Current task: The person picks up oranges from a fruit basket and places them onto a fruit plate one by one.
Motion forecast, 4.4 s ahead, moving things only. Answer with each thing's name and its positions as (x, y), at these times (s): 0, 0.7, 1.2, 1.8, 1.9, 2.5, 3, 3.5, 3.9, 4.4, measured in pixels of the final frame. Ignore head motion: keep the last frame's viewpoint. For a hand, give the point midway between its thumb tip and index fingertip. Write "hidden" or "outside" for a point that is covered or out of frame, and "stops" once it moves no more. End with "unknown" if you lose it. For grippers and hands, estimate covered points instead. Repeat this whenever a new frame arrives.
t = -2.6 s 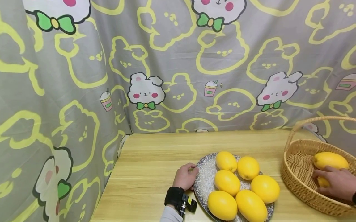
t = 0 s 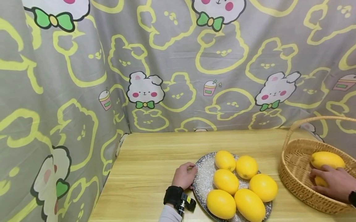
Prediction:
small round yellow orange: (323, 181) (323, 181) (322, 181) (315, 171) (314, 169) (288, 164) (258, 165) (237, 165) (226, 166) (218, 165)
right hand: (317, 187) (318, 187) (317, 185) (307, 173) (306, 172) (280, 168) (252, 168) (232, 169) (220, 169) (213, 167)

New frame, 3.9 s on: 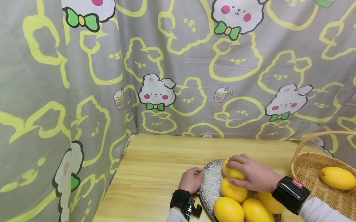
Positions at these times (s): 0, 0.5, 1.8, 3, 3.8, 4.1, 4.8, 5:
small round yellow orange: (236, 173) (228, 172) (219, 169) (214, 173) stops
right hand: (230, 176) (222, 173) (214, 171) (210, 176) (210, 178) stops

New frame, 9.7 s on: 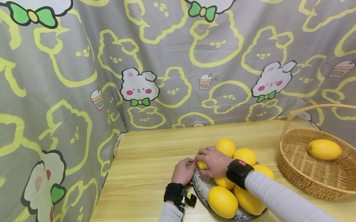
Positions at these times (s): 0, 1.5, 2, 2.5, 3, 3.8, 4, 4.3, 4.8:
right hand: (201, 168) (202, 167) (202, 167) (202, 166) (202, 165) (214, 160) (220, 158) (227, 156) (234, 156)

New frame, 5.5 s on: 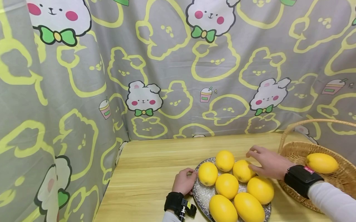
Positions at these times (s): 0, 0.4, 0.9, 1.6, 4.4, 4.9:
right hand: (251, 164) (264, 162) (277, 161) (294, 164) unknown

